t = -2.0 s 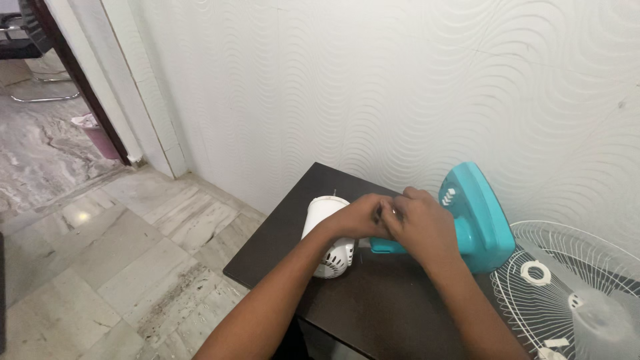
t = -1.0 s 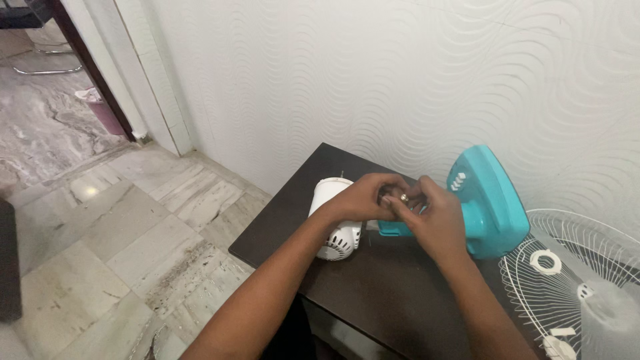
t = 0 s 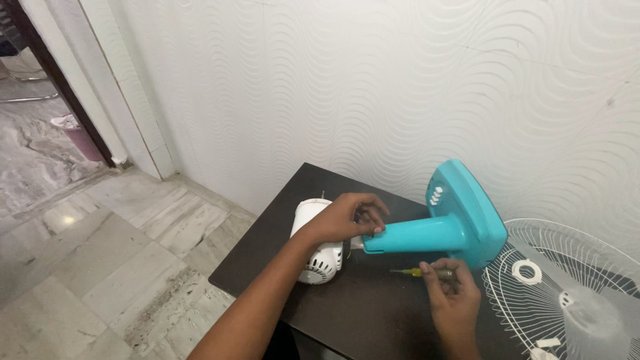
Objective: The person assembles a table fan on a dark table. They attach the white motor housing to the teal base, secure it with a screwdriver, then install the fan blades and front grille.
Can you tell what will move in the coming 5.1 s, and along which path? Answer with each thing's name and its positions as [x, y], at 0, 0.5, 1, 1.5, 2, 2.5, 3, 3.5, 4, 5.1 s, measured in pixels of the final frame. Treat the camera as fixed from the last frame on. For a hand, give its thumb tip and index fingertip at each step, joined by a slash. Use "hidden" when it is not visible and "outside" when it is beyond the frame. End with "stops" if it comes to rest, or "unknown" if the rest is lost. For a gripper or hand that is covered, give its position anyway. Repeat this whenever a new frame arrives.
teal fan stand with white motor housing: [410, 236] [411, 239] [411, 242] [415, 258] [427, 252] [420, 226] [416, 218] [411, 215] [408, 211] [407, 205]
yellow screwdriver: [422, 272] [435, 294] [436, 308] [423, 327] [419, 304] [419, 304] [419, 304] [419, 304] hidden [450, 308]
left hand: [376, 233]/[385, 216] [381, 230]/[386, 215] [356, 263]/[369, 221] [368, 270]/[382, 233] [379, 254]/[387, 222] [366, 230]/[362, 212] [367, 219]/[362, 205] [367, 215]/[361, 202] [365, 213]/[358, 201] [364, 214]/[352, 200]
right hand: [424, 267]/[430, 269] [426, 291]/[437, 290] [425, 297]/[437, 298] [402, 289]/[411, 291] [403, 286]/[407, 271] [387, 291]/[397, 284] [379, 277]/[380, 262] [359, 255]/[363, 226] [365, 251]/[366, 222] [446, 323]/[447, 307]

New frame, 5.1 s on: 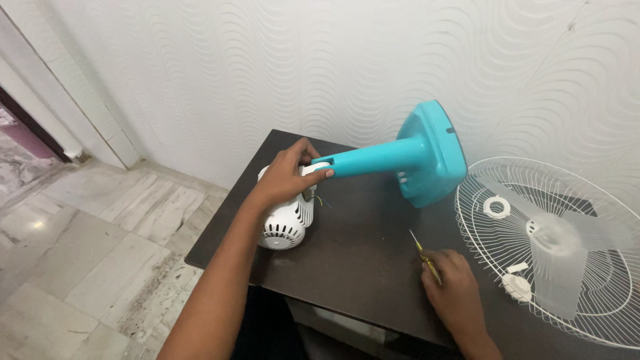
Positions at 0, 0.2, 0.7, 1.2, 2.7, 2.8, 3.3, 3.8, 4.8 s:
teal fan stand with white motor housing: [372, 158] [369, 156] [377, 186] [373, 203] stops
yellow screwdriver: [424, 255] [426, 255] [430, 272] [399, 203] [338, 185] [335, 190] [335, 187] [328, 193] [336, 202]
left hand: [331, 175]/[318, 163] [334, 181]/[315, 165] [337, 214]/[333, 185] [338, 229]/[342, 176] [342, 190]/[342, 166] [340, 191]/[345, 166] [342, 186]/[343, 174] [350, 194]/[342, 187] [349, 191]/[356, 179]
right hand: [425, 269]/[425, 254] [426, 261]/[426, 249] [424, 263]/[429, 260] [394, 196]/[393, 187] [344, 164]/[338, 155] [341, 163]/[339, 153] [336, 169]/[333, 158] [341, 180]/[354, 168] [343, 171]/[368, 168]

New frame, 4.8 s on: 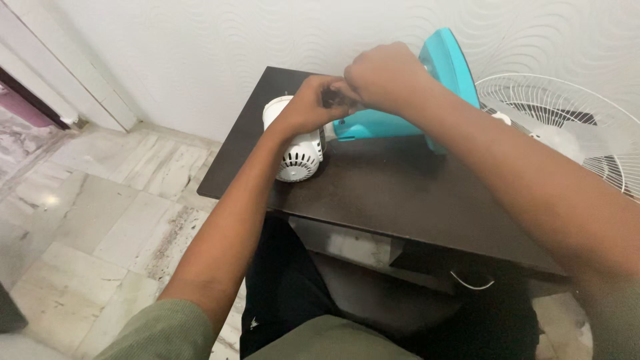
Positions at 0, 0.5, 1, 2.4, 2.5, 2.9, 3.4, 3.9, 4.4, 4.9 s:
left hand: [350, 112]/[356, 99] [353, 115]/[349, 112] [350, 116]/[351, 101] [347, 116]/[354, 101] [350, 118]/[351, 105] [347, 115]/[343, 106] [340, 113]/[346, 102] [343, 125]/[347, 111] [345, 117]/[343, 108] [346, 120]/[342, 109]
right hand: [342, 91]/[368, 86] [344, 94]/[350, 87] [349, 92]/[348, 75] [347, 88]/[345, 80] [341, 90]/[348, 84] [328, 93]/[356, 89] [345, 93]/[344, 81] [328, 94]/[355, 92] [347, 89]/[336, 76] [345, 88]/[352, 82]

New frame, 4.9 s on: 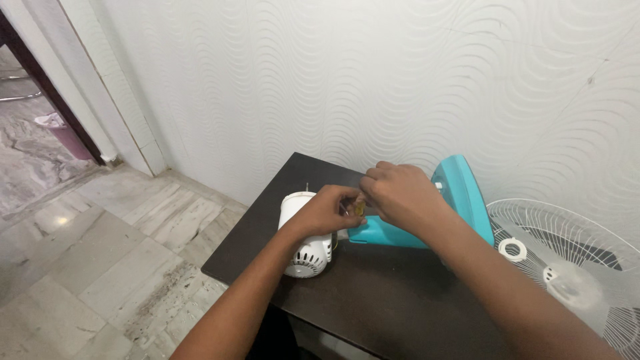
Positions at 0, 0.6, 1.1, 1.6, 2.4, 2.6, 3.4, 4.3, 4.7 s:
teal fan stand with white motor housing: [388, 234] [388, 234] [388, 234] [388, 234] [394, 231] [390, 230] [394, 219] [402, 231] [403, 223]
yellow screwdriver: [359, 207] [357, 203] [364, 206] [406, 221] hidden hidden hidden [514, 270] [565, 269]
left hand: [363, 224]/[361, 212] [367, 215]/[375, 185] [370, 219]/[377, 181] [331, 175]/[331, 161] [317, 213]/[297, 199] [314, 212]/[300, 200] [317, 220]/[294, 189] [324, 207]/[307, 170] [335, 176]/[322, 148]
right hand: [367, 199]/[374, 194] [356, 203]/[368, 187] [370, 206]/[391, 210] [419, 215]/[425, 209] [460, 212]/[473, 218] [462, 214]/[472, 221] [451, 263]/[481, 237] [472, 259]/[501, 238] [565, 249]/[545, 240]

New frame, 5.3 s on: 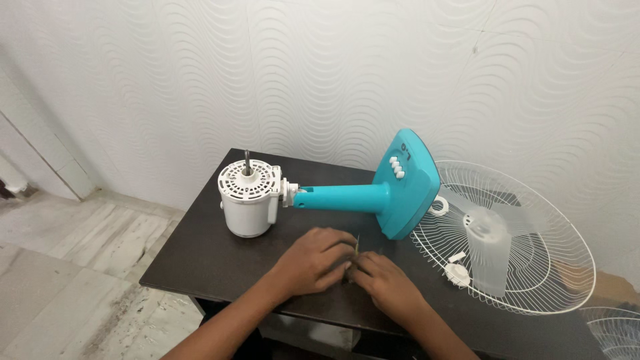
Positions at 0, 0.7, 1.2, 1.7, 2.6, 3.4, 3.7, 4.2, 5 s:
yellow screwdriver: [355, 256] [368, 262] [359, 256] [345, 243] [321, 221] stops
round white blade cap: [457, 274] [454, 266] [474, 242] [376, 249] [375, 246] [374, 246] [373, 247] [355, 244] hidden
white ring nut: [439, 206] [439, 206] [439, 206] [439, 206] [435, 204] [437, 207] [437, 209] [450, 224] [365, 250]
left hand: [347, 267]/[351, 253] [375, 263]/[378, 248] [356, 250]/[365, 242] [355, 248]/[366, 239] [365, 249]/[365, 241] [367, 260]/[367, 243] [365, 259]/[368, 246] [345, 248]/[347, 238] [348, 245]/[356, 230]
right hand: [364, 281]/[349, 272] [452, 270]/[455, 257] [470, 251]/[465, 228] [381, 263]/[383, 248] [433, 221]/[438, 207] [426, 221]/[441, 211] [429, 215]/[441, 208] [439, 237]/[451, 234] [446, 246]/[454, 239]

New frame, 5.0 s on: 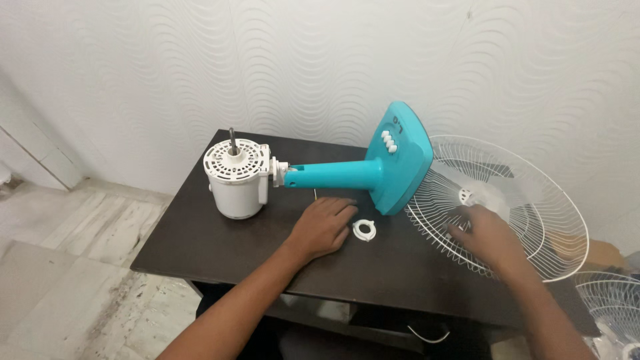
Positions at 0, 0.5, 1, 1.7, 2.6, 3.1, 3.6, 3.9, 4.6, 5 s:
white ring nut: [364, 230] [366, 229] [360, 226] [354, 226] [354, 224] [345, 232] stops
white-headed thumb screw: hidden [459, 230] [457, 231] [368, 237] [362, 236] stops
translucent three-blade fan propeller: [482, 201] [482, 201] [482, 201] [482, 201] [486, 201] [536, 170] [303, 257] [304, 260] [305, 227] [308, 221]
left hand: [346, 225]/[354, 210] [358, 240]/[361, 225] [359, 235]/[360, 221] [354, 238]/[356, 214] [355, 239]/[357, 215] [352, 238]/[355, 213] [230, 198]/[266, 197] [248, 217]/[264, 209] [284, 263]/[289, 227] [280, 233]/[274, 208]
right hand: [445, 224]/[452, 217] [448, 237]/[453, 232] [461, 231]/[459, 222] [375, 246]/[365, 232] [471, 224]/[512, 205] [514, 184]/[561, 163] [369, 304]/[341, 246] [350, 300]/[333, 253] [335, 262]/[337, 228] [427, 262]/[451, 232]

